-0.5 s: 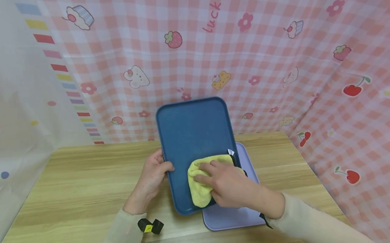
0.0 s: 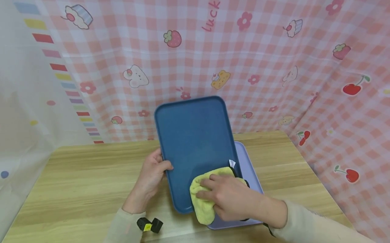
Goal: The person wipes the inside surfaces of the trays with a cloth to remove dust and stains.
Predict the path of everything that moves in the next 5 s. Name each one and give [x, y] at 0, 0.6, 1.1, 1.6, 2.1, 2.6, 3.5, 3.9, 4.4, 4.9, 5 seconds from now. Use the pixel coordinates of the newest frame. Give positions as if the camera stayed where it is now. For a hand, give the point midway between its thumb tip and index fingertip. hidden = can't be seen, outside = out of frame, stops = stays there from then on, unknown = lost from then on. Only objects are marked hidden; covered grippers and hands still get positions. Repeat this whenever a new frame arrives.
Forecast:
yellow cleaning cloth: [213, 191] [225, 191] [224, 183] [216, 166] [208, 146] [204, 128] [220, 123] [221, 130] [223, 142] [228, 157] [229, 160]
right hand: [207, 193] [216, 193] [215, 182] [208, 158] [203, 138] [199, 121] [216, 113] [217, 119] [218, 131] [222, 146] [223, 150]

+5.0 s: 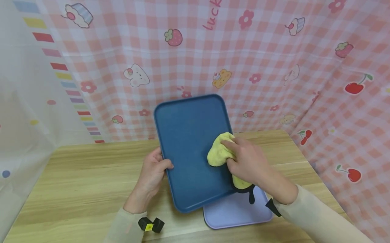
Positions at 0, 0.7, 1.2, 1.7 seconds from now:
yellow cleaning cloth: [230, 159] [241, 178] [246, 192] hidden
right hand: [224, 149] [231, 166] [233, 179] unknown

